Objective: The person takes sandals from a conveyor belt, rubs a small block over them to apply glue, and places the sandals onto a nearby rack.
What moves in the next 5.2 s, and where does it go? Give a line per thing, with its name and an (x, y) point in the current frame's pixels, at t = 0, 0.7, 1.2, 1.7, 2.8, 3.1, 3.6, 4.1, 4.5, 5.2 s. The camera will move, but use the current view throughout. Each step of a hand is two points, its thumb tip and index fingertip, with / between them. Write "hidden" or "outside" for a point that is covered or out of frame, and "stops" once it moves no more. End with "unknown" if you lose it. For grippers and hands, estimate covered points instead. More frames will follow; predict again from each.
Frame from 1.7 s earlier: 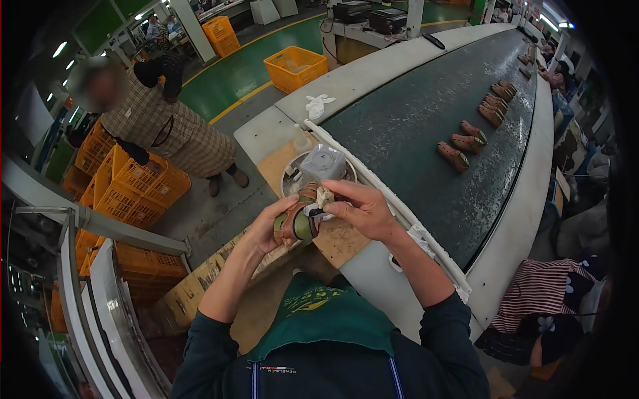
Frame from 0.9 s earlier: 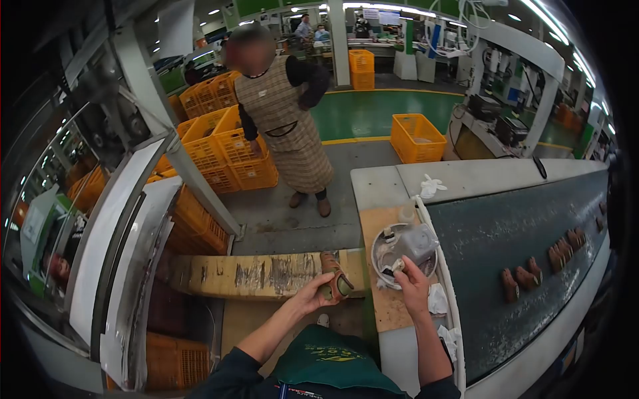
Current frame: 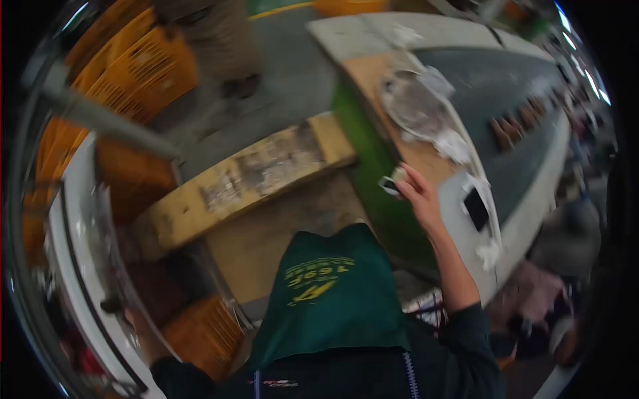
small black and white glue applicator block: (393, 182) (496, 205) (509, 193) (512, 202) (411, 107) (424, 118) (504, 104) (511, 118) (522, 118) (519, 116)
brown and green sandal: (499, 135) (499, 135) (499, 135) (493, 138) (358, 156) (383, 120) (483, 126) (488, 139) (474, 127) (487, 145)
left hand: (138, 288)/(145, 286) (594, 283)/(586, 297) (572, 164)/(574, 168) (506, 139)/(498, 143) (376, 161)/(369, 152) (403, 131)/(392, 115) (485, 125)/(502, 105) (493, 136)/(509, 117) (477, 132)/(491, 109) (509, 145)/(495, 137)
right hand: (402, 184)/(403, 166) (500, 209)/(499, 198) (513, 195)/(510, 189) (516, 204)/(513, 201) (414, 112)/(416, 100) (429, 119)/(429, 117) (509, 108)/(506, 96) (515, 125)/(513, 109) (527, 126)/(522, 107) (522, 126)/(520, 106)

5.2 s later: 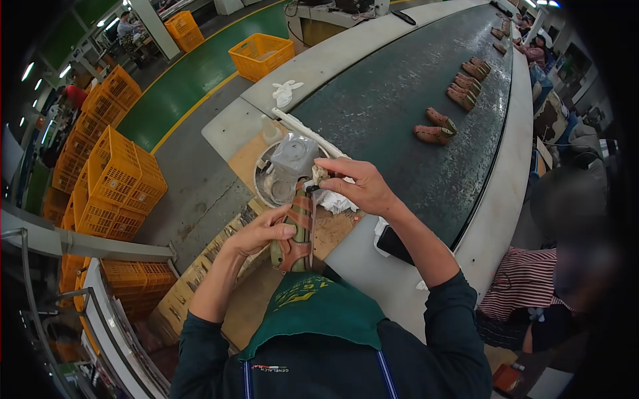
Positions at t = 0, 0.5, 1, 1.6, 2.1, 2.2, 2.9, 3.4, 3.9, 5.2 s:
small black and white glue applicator block: (316, 180) (309, 202) (333, 189) (356, 209) (302, 227) (296, 234) (227, 269) (273, 263) (355, 238) (396, 230)
brown and green sandal: (296, 229) (290, 220) (299, 195) (256, 251) (221, 291) (207, 297) hidden hidden hidden hidden
left hand: (296, 232)/(309, 213) (284, 196)/(300, 211) (279, 184)/(302, 187) (242, 245)/(250, 243) (217, 284)/(224, 284) (210, 293)/(216, 293) (153, 367)/(157, 371) (236, 311)/(237, 311) (259, 296)/(259, 293) (295, 254)/(296, 245)
right hand: (326, 188)/(317, 164) (322, 209)/(313, 183) (342, 197)/(341, 173) (361, 214)/(361, 197) (305, 228)/(305, 213) (299, 235)/(298, 219) (226, 269)/(226, 255) (276, 266)/(280, 248) (360, 243)/(363, 227) (402, 234)/(406, 221)

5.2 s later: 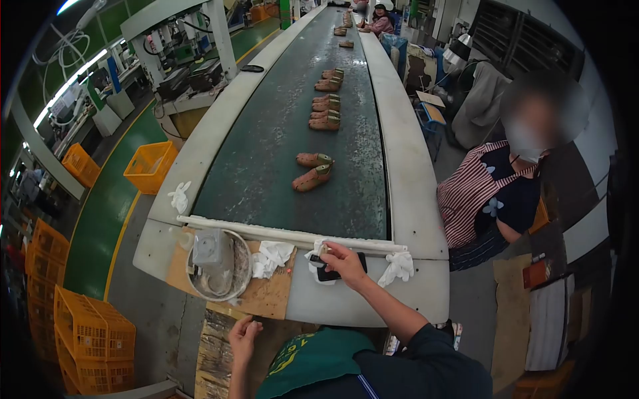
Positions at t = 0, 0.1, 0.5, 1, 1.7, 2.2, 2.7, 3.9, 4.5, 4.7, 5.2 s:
small black and white glue applicator block: (318, 256) (322, 249) (358, 225) (365, 211) (255, 261) (185, 232) (199, 244) (191, 260) (202, 278) (208, 303) (206, 340)
brown and green sandal: (312, 179) (312, 179) (312, 179) (312, 186) (230, 323) (192, 289) (208, 272) (199, 281) (183, 337) (212, 387) hidden
left hand: (253, 324)/(251, 317) (268, 295)/(268, 289) (307, 185)/(313, 202) (316, 178)/(318, 181) (247, 320)/(231, 310) (193, 288)/(172, 267) (208, 272)/(191, 247) (181, 265)/(200, 264) (178, 342)/(185, 333) (208, 389)/(213, 385) outside
right hand: (324, 257)/(323, 243) (328, 249)/(326, 237) (362, 225)/(362, 218) (370, 211)/(370, 206) (259, 259)/(253, 254) (189, 232)/(183, 218) (207, 244)/(194, 229) (201, 259)/(186, 243) (205, 279)/(197, 264) (209, 302)/(202, 290) (206, 339)/(197, 329)

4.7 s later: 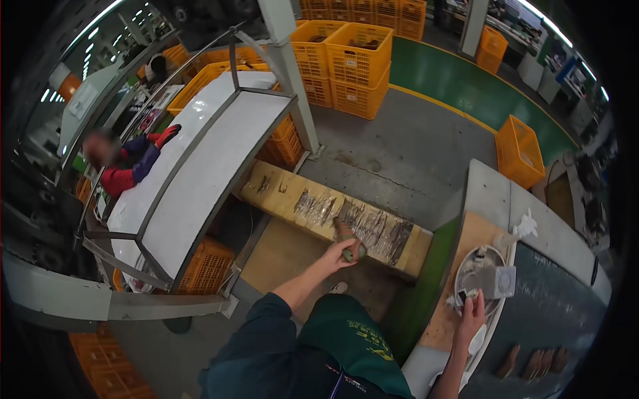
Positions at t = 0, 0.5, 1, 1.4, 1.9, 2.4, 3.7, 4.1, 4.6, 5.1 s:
small black and white glue applicator block: (467, 295) (426, 276) (475, 367) outside outside (533, 340) (534, 346) (534, 344) (520, 350) (529, 353)
brown and green sandal: (509, 361) (509, 361) (509, 361) (509, 361) (512, 365) (508, 344) (504, 328) (500, 350) (499, 336) (529, 329)
left hand: (350, 239)/(349, 240) (247, 219)/(245, 221) (470, 313)/(471, 308) (510, 370)/(497, 362) (513, 365)/(510, 364) (506, 338)/(526, 337) (495, 332)/(518, 322) (492, 361)/(506, 341) (516, 328)/(507, 331) (528, 334)/(530, 324)
right hand: (470, 301)/(478, 290) (430, 280)/(437, 268) (474, 372)/(483, 367) outside outside (531, 348)/(540, 338) (532, 355)/(544, 338) (531, 352)/(542, 338) (516, 359)/(530, 345) (523, 361)/(535, 351)

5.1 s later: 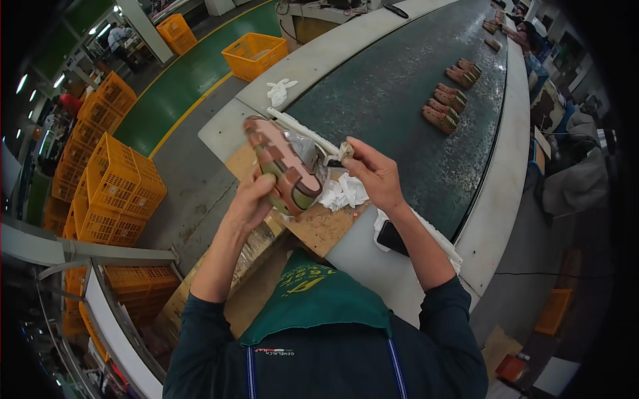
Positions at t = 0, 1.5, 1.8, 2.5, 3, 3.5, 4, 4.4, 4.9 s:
small black and white glue applicator block: (339, 156) (291, 202) (282, 194) (235, 263) (260, 262) (395, 234) (441, 226) (448, 208) (458, 219)
brown and green sandal: (283, 167) (285, 225) (261, 240) hidden hidden hidden hidden hidden hidden
brown and green sandal: (438, 120) (438, 120) (438, 120) (438, 120) (438, 120) (438, 120) (438, 120) (438, 120) (435, 133)
left hand: (273, 176)/(286, 159) (284, 228)/(280, 197) (271, 257)/(264, 235) (188, 348)/(190, 347) (263, 295)/(262, 290) (357, 246)/(355, 236) (400, 239)/(393, 231) (431, 155)/(423, 158) (441, 140)/(436, 144)
right hand: (346, 167)/(343, 144) (303, 205)/(292, 181) (288, 199)/(282, 181) (231, 263)/(232, 249) (259, 263)/(262, 246) (401, 236)/(402, 226) (446, 228)/(446, 221) (453, 210)/(452, 203) (462, 221)/(462, 215)

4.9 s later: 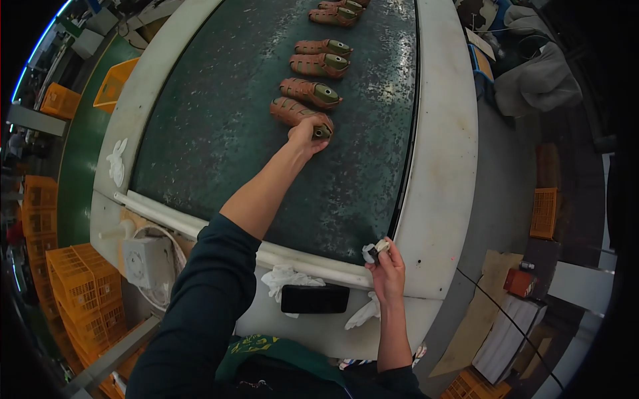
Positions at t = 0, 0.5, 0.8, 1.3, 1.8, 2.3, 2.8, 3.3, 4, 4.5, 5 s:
small black and white glue applicator block: (376, 249) (242, 293) (148, 308) (172, 301) (125, 334) (136, 367) (119, 381) (131, 370) (141, 358) (180, 359) (198, 377)
brown and green sandal: (302, 118) (179, 338) (181, 359) (148, 368) (148, 381) (157, 374) (151, 386) (150, 386) (142, 373) outside hidden
left hand: (320, 120)/(317, 124) (191, 347)/(191, 319) (186, 358)/(189, 347) (160, 366)/(140, 355) (151, 368)/(127, 369) (162, 367)/(137, 357) (170, 397)/(152, 370) (135, 381)/(145, 362) (132, 369)/(144, 363) outside (193, 390)/(195, 388)
right hand: (382, 253)/(384, 237) (243, 297)/(240, 281) (156, 311)/(145, 299) (166, 303)/(170, 286) (129, 341)/(115, 318) (143, 373)/(124, 353) (126, 385)/(106, 371) (138, 376)/(120, 359) (149, 363)/(132, 350) (177, 363)/(171, 348) (198, 380)/(192, 367)

